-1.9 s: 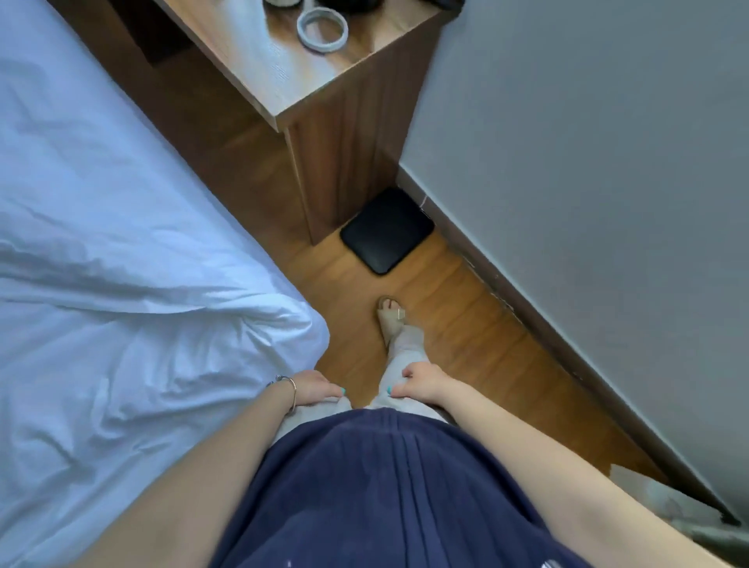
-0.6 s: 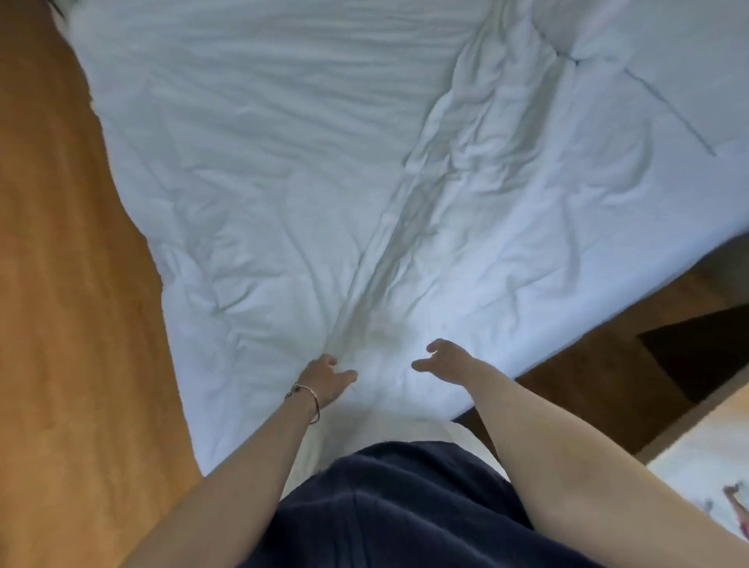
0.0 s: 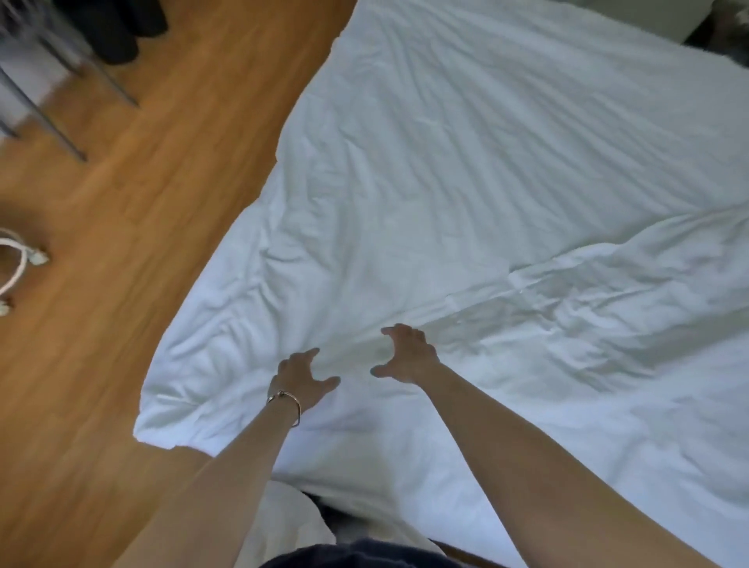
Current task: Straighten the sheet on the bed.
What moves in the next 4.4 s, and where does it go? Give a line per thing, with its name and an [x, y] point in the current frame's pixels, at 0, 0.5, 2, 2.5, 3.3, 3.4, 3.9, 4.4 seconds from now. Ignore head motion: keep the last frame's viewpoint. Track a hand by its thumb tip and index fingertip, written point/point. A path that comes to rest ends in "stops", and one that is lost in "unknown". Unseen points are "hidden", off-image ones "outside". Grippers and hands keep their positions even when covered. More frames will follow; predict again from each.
white bed sheet: [468, 199] [425, 226] [521, 304] [546, 317] [591, 360] [597, 365] [595, 343] [743, 370]
left hand: [338, 378]/[315, 347] [357, 405]/[344, 367] [593, 565]/[580, 536] [720, 527]/[673, 500] outside outside outside/[717, 436] outside
right hand: [372, 370]/[383, 327] [401, 389]/[383, 322] outside/[629, 545] [742, 487]/[684, 452] outside outside outside outside

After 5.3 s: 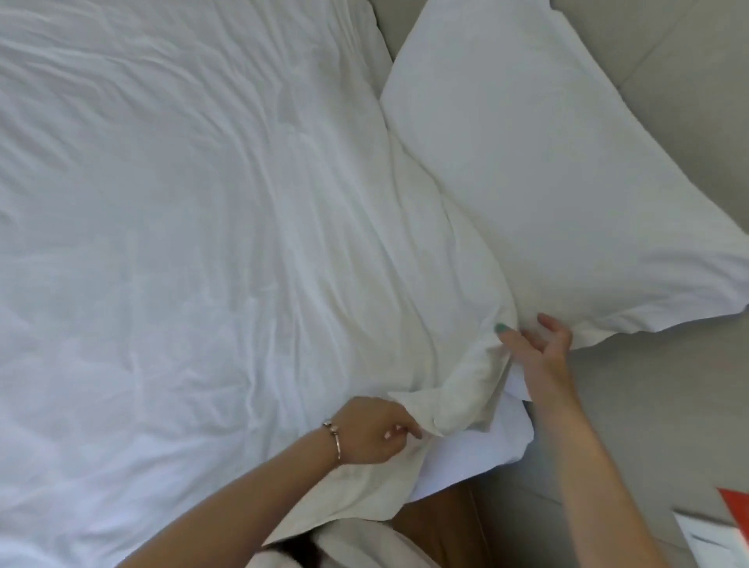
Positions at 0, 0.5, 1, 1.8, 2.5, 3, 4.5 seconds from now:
white bed sheet: [199, 258] [197, 268] [246, 287] [212, 305] outside outside [179, 73]
left hand: [405, 428]/[421, 428] [371, 390]/[379, 338] [401, 401]/[410, 353] [456, 413]/[497, 384] [166, 440]/[173, 379] outside [223, 141]/[206, 130]
right hand: [490, 336]/[524, 316] [574, 344]/[583, 299] [610, 403]/[612, 398] [495, 471]/[465, 377] [447, 234]/[477, 245] [463, 251]/[457, 245] [281, 128]/[297, 104]

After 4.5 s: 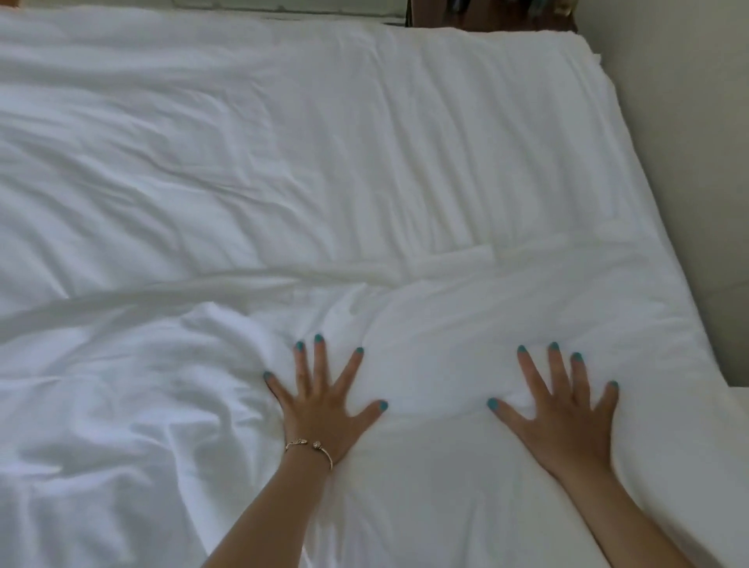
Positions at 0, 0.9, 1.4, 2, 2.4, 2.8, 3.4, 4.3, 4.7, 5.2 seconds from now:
white bed sheet: [328, 258] [337, 347] [277, 472] outside outside [524, 514] outside [245, 458] [146, 329] [114, 304]
left hand: [381, 400]/[352, 352] outside outside outside outside outside outside outside/[463, 524] [43, 412]/[32, 361] outside
right hand: [495, 399]/[530, 348] outside outside outside outside outside unknown

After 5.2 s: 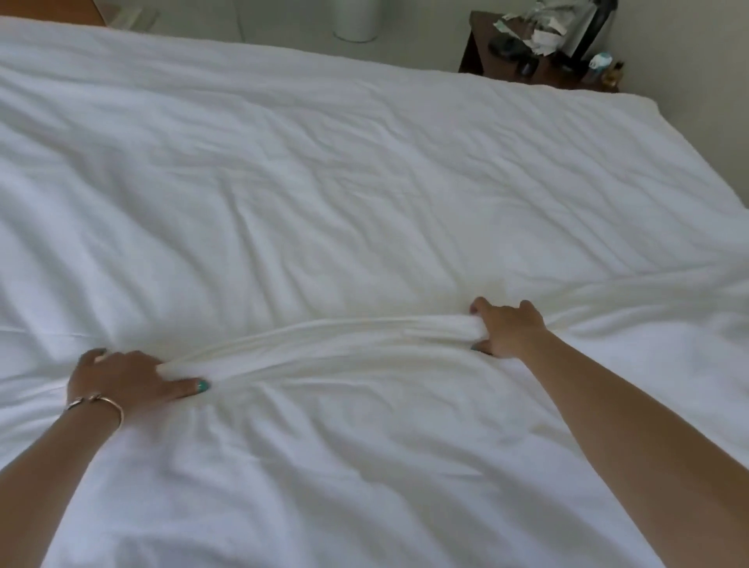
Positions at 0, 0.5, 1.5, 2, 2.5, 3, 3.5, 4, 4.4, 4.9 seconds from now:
white bed sheet: [351, 293] [361, 281] [552, 269] [610, 276] [646, 273] [650, 258] [661, 261] [627, 260] [544, 251] [443, 298]
left hand: [212, 374]/[165, 374] [227, 291]/[196, 250] [560, 297]/[536, 261] [556, 274]/[524, 255] [606, 300]/[584, 270] [608, 313]/[592, 283] [702, 267]/[675, 223] [696, 290]/[658, 255] [597, 346]/[562, 323] [462, 404]/[410, 364]
right hand: [471, 340]/[473, 298] [469, 299]/[508, 264] [559, 303]/[571, 270] [677, 258]/[665, 238] [738, 297]/outside [746, 302]/[725, 281] outside [720, 284]/[740, 250] [692, 291]/[695, 277] [493, 393]/[482, 346]

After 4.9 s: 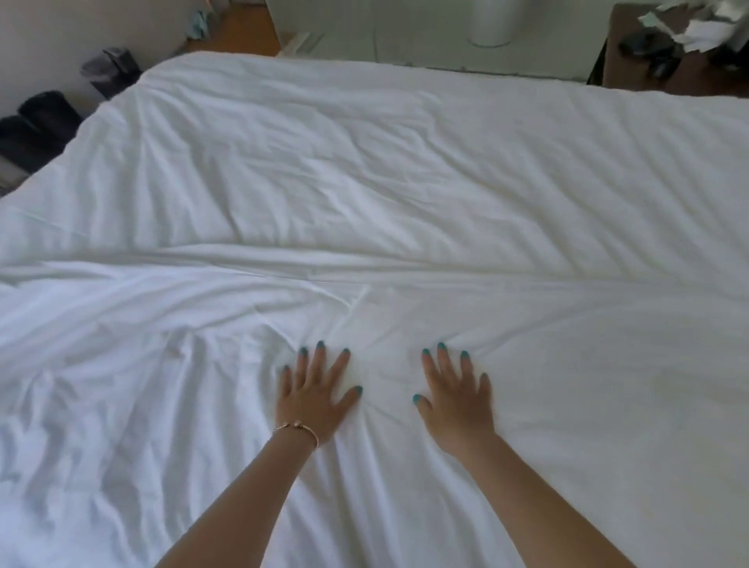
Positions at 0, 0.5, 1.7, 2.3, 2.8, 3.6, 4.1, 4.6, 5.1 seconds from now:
white bed sheet: [374, 293] [284, 281] [256, 258] [236, 263] [225, 253] [227, 229] [274, 231] [280, 223] [304, 257]
left hand: [361, 390]/[342, 345] [253, 307]/[246, 273] [200, 258]/[196, 255] [188, 280]/[189, 272] [156, 267]/[151, 274] [155, 188]/[163, 186] [224, 208]/[211, 211] [257, 268]/[252, 247] [267, 273]/[259, 245]
right hand: [414, 397]/[425, 353] [331, 317]/[328, 280] [314, 252]/[320, 241] [305, 260]/[303, 258] [305, 255]/[302, 260] [318, 212]/[321, 219] [310, 225]/[334, 230] [309, 277]/[333, 259] [328, 297]/[349, 275]

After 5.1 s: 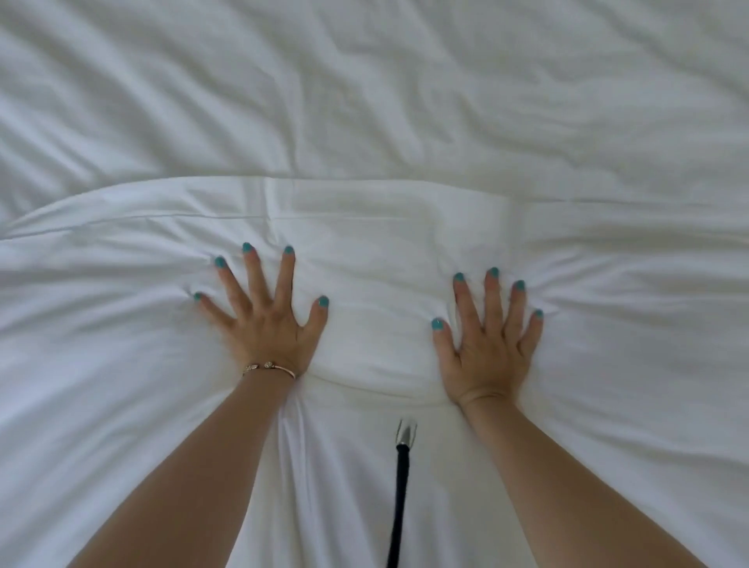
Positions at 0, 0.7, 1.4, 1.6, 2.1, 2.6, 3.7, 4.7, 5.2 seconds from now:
white bed sheet: [374, 258] [314, 316] [274, 313] [241, 362] [115, 342] [152, 332] outside outside outside
left hand: [318, 298]/[282, 249] [260, 401]/[227, 356] [260, 396]/[231, 349] [233, 439]/[216, 381] [83, 475]/[61, 411] [92, 465]/[74, 403] outside outside outside
right hand: [440, 322]/[463, 277] [445, 325]/[464, 281] [447, 324]/[479, 286] [359, 408]/[393, 378] [165, 447]/[195, 394] [156, 454]/[191, 398] [108, 492]/[135, 435] outside outside

